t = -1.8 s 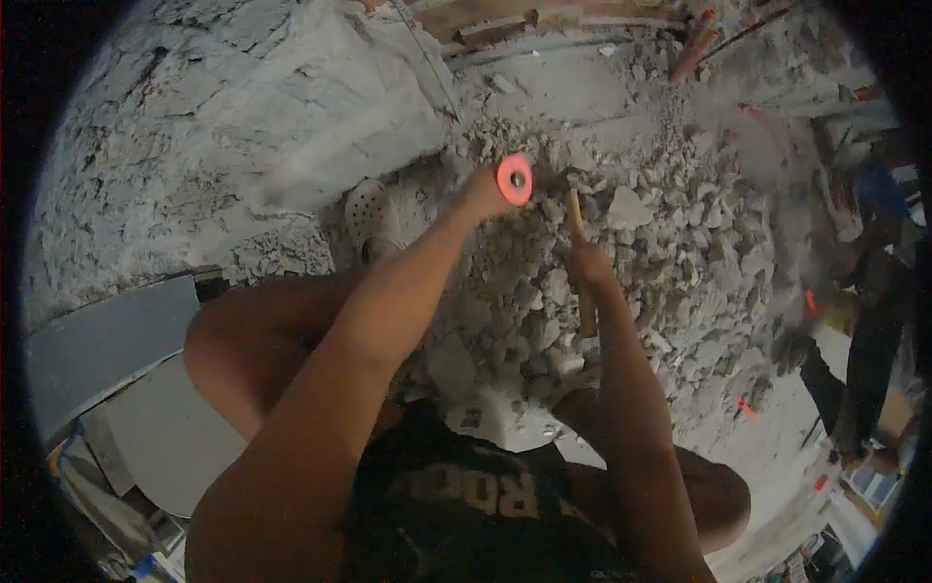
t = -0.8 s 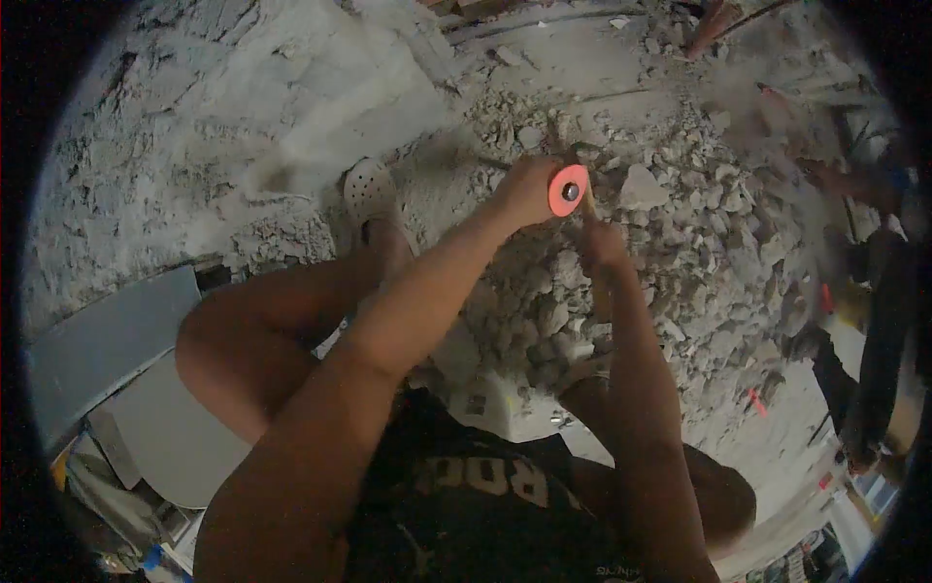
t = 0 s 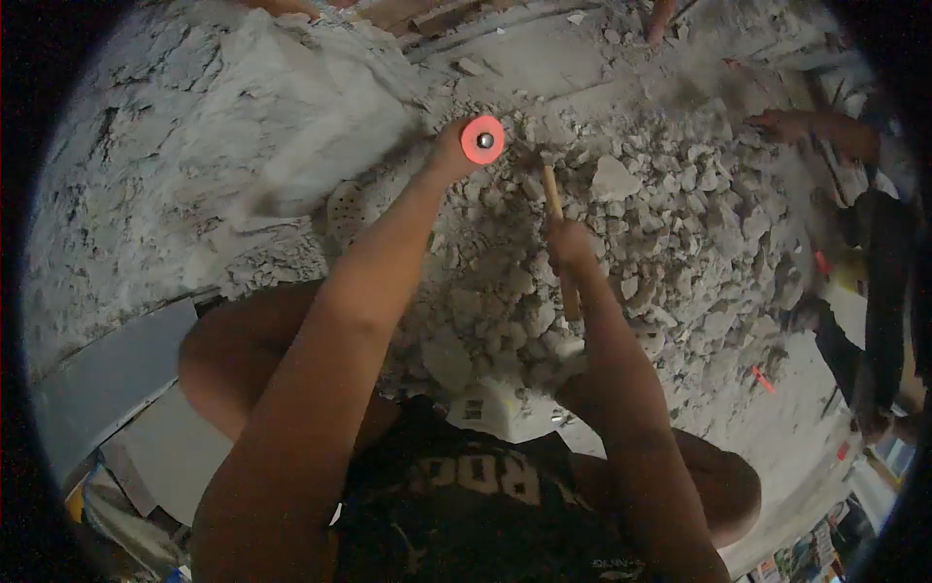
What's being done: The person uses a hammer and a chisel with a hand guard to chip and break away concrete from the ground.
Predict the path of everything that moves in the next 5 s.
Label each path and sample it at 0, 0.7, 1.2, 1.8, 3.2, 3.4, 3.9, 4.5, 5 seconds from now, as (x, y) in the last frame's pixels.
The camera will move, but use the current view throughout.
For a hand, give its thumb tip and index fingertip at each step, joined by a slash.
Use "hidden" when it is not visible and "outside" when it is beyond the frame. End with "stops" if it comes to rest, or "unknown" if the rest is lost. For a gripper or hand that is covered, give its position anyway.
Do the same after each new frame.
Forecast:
chisel with orange hand guard: (482, 140) (366, 256) (311, 233) (253, 196) (205, 190) (202, 179) (158, 181) (190, 161) (392, 182)
wooden-handled claw hammer: (555, 207) (555, 214) (625, 284) (614, 238) (617, 250) (624, 252) (625, 252) (538, 97) (614, 66)
left hand: (493, 148)/(487, 122) (364, 285)/(373, 243) (309, 276)/(310, 204) (280, 235)/(277, 174) (260, 221)/(231, 168) (261, 214)/(237, 165) (221, 194)/(210, 161) (222, 156)/(208, 112) (390, 187)/(405, 150)
right hand: (552, 210)/(555, 234) (575, 237)/(567, 213) (689, 291)/(688, 280) (664, 259)/(669, 247) (666, 268)/(675, 258) (672, 271)/(683, 262) (676, 268)/(680, 255) (561, 157)/(591, 144) (586, 139)/(619, 173)

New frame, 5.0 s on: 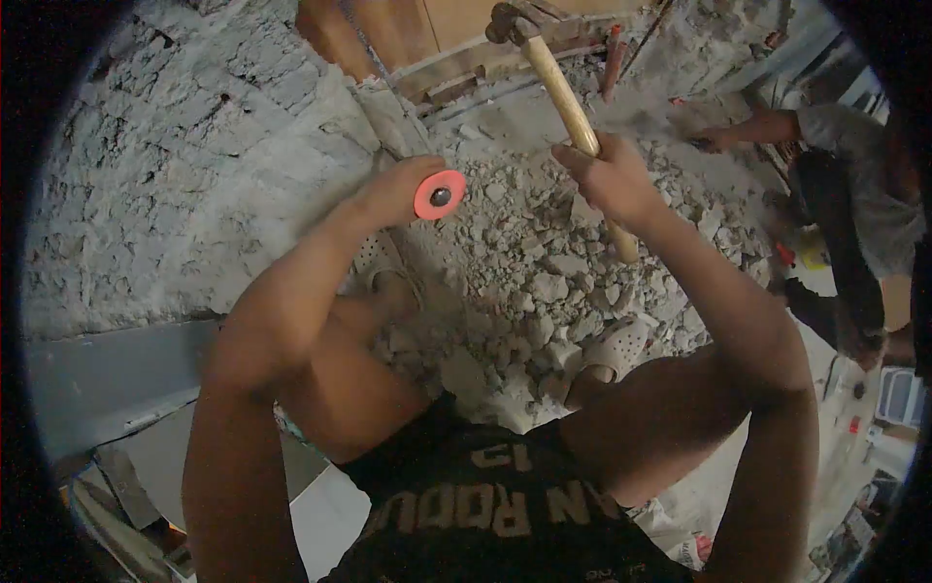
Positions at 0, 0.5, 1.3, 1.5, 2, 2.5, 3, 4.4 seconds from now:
chisel with orange hand guard: (438, 195) (400, 133) (382, 115) (382, 124) (380, 121) (378, 117) hidden (380, 105)
wooden-handled claw hammer: (568, 109) (605, 87) (468, 165) (446, 183) (442, 171) (449, 163) (438, 181) (457, 174)
left hand: (437, 198)/(448, 174) (409, 143)/(403, 109) (390, 104)/(397, 89) (398, 95)/(402, 86) (404, 92)/(404, 87) (396, 92)/(391, 90) (402, 94)/(391, 95) (384, 110)/(383, 92)
right hand: (559, 147)/(579, 165) (557, 155)/(573, 178) (434, 200)/(445, 215) (435, 220)/(452, 227) (420, 202)/(440, 202) (432, 202)/(445, 204) (432, 222)/(451, 221) (427, 206)/(441, 215)

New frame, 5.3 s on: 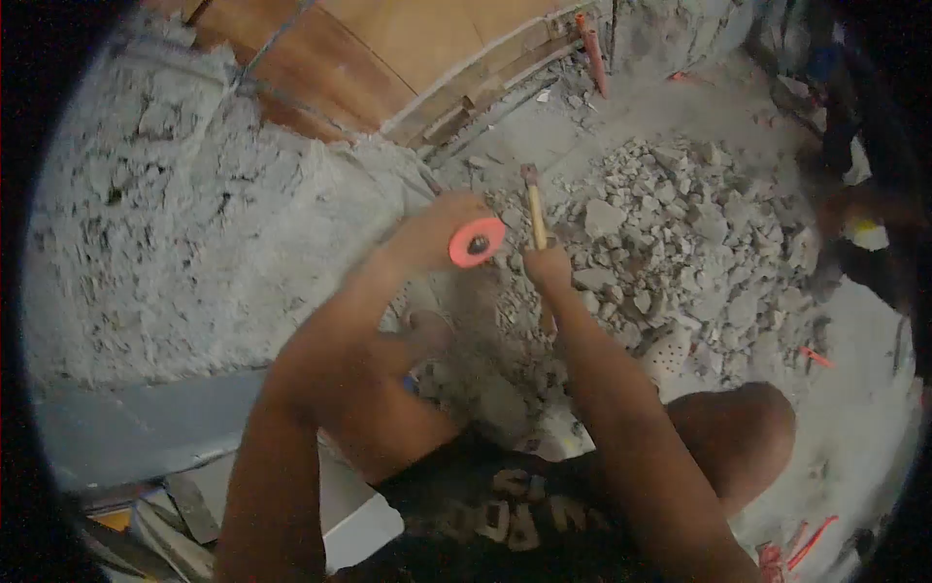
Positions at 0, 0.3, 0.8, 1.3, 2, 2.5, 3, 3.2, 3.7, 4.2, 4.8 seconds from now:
chisel with orange hand guard: (475, 242) (464, 229) (473, 196) (446, 172) (298, 155) (276, 118) (301, 85) (312, 82) (326, 74) (322, 83) (316, 111)
wooden-handled claw hammer: (537, 226) (520, 231) (514, 175) (512, 168) (551, 159) (576, 126) hidden hidden hidden hidden hidden
left hand: (475, 249)/(488, 219) (468, 239)/(479, 210) (480, 200)/(486, 180) (454, 176)/(458, 154) (334, 149)/(328, 140) (303, 103)/(289, 95) (310, 111)/(311, 97) (304, 109)/(307, 95) (313, 101)/(314, 89) (321, 103)/(321, 91) (307, 124)/(308, 110)
right hand: (530, 246)/(540, 254) (508, 252)/(520, 260) (499, 191)/(506, 202) (497, 178)/(501, 194) (555, 178)/(561, 162) (597, 124)/(575, 118) (561, 122)/(543, 118) (547, 120)/(531, 117) (548, 110)/(535, 111) stops

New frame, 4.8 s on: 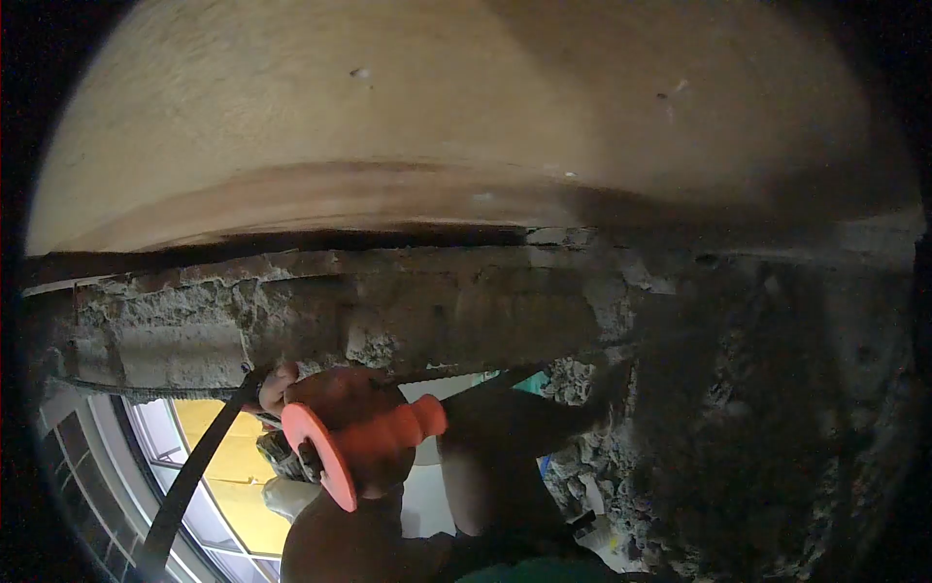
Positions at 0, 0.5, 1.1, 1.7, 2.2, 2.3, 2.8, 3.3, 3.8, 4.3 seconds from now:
chisel with orange hand guard: (349, 446) (333, 446) (335, 394) (339, 356) (280, 546) (346, 558) outside (454, 571) (447, 568) (484, 568)
wooden-handled claw hammer: hidden hidden hidden (798, 574) (778, 553) (739, 579) (660, 539) (646, 540) (657, 531) (670, 531)
left hand: (364, 386)/(353, 362) (462, 374)/(436, 344) (506, 337)/(507, 296) (358, 376)/(374, 335) (296, 562)/(275, 555) (356, 569)/(334, 565) outside (450, 570)/(458, 571) (442, 572)/(455, 569) (480, 568)/(488, 567)

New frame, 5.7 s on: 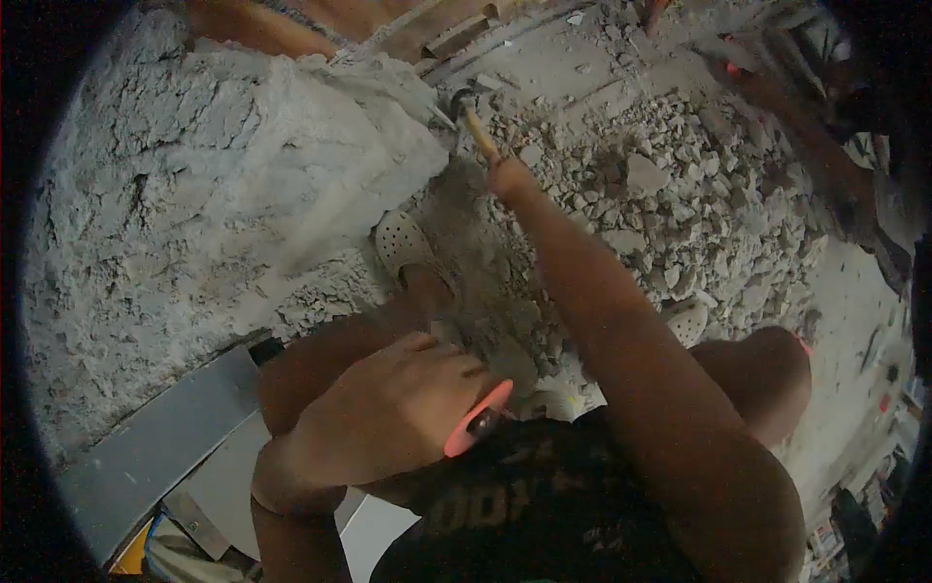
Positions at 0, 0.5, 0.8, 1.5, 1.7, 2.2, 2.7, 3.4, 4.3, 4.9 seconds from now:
chisel with orange hand guard: (478, 418) (489, 411) (522, 369) (540, 366) (532, 372) (508, 399) (502, 403) (525, 353) (514, 353) (510, 346)
wooden-handled claw hammer: (484, 140) (497, 93) (501, 137) (539, 186) (557, 209) (564, 278) (560, 264) stops
left hand: (472, 427)/(477, 391) (494, 402)/(487, 386) (526, 354)/(519, 345) (528, 381)/(534, 371) (510, 377)/(508, 363) (501, 392)/(514, 382) (512, 403)/(541, 386) (538, 353)/(565, 326) (530, 348)/(559, 332) (530, 338)/(552, 319)
right hand: (485, 148)/(498, 167) (500, 105)/(500, 130) (504, 158)/(514, 159) (541, 207)/(543, 214) (561, 235)/(564, 227) (576, 313)/(583, 307) (559, 287)/(566, 282) (557, 291)/(565, 284) (556, 281)/(564, 277) (561, 291)/(570, 287)

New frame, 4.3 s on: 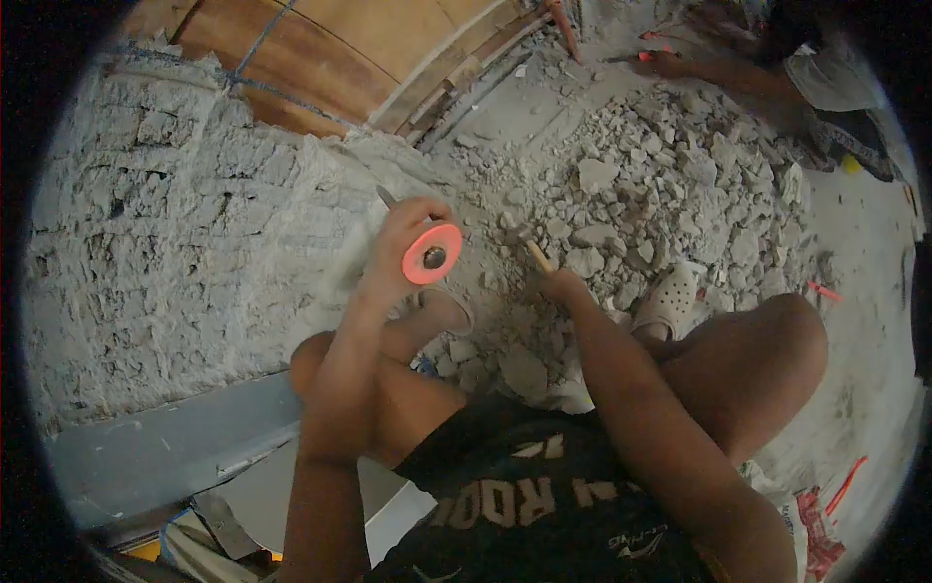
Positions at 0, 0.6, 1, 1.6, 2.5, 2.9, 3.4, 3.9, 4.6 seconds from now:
chisel with orange hand guard: (431, 254) (433, 255) (436, 259) (454, 266) (478, 270) (487, 306) (482, 315) stops
wooden-handled claw hammer: (542, 259) (543, 262) (543, 260) (541, 259) (523, 249) (528, 258) stops
left hand: (447, 255)/(454, 231) (452, 254)/(454, 230) (453, 262)/(450, 228) (467, 274)/(470, 241) (485, 270)/(489, 247) (482, 313)/(487, 299) (473, 322)/(477, 310) (464, 324)/(468, 313) (465, 323)/(468, 310)
right hand: (541, 280)/(552, 279) (547, 288)/(557, 285) (545, 282)/(558, 282) (542, 282)/(558, 282) (521, 274)/(526, 251) (529, 281)/(520, 243) (534, 283)/(538, 280) (532, 284)/(539, 282) (528, 286)/(532, 275)

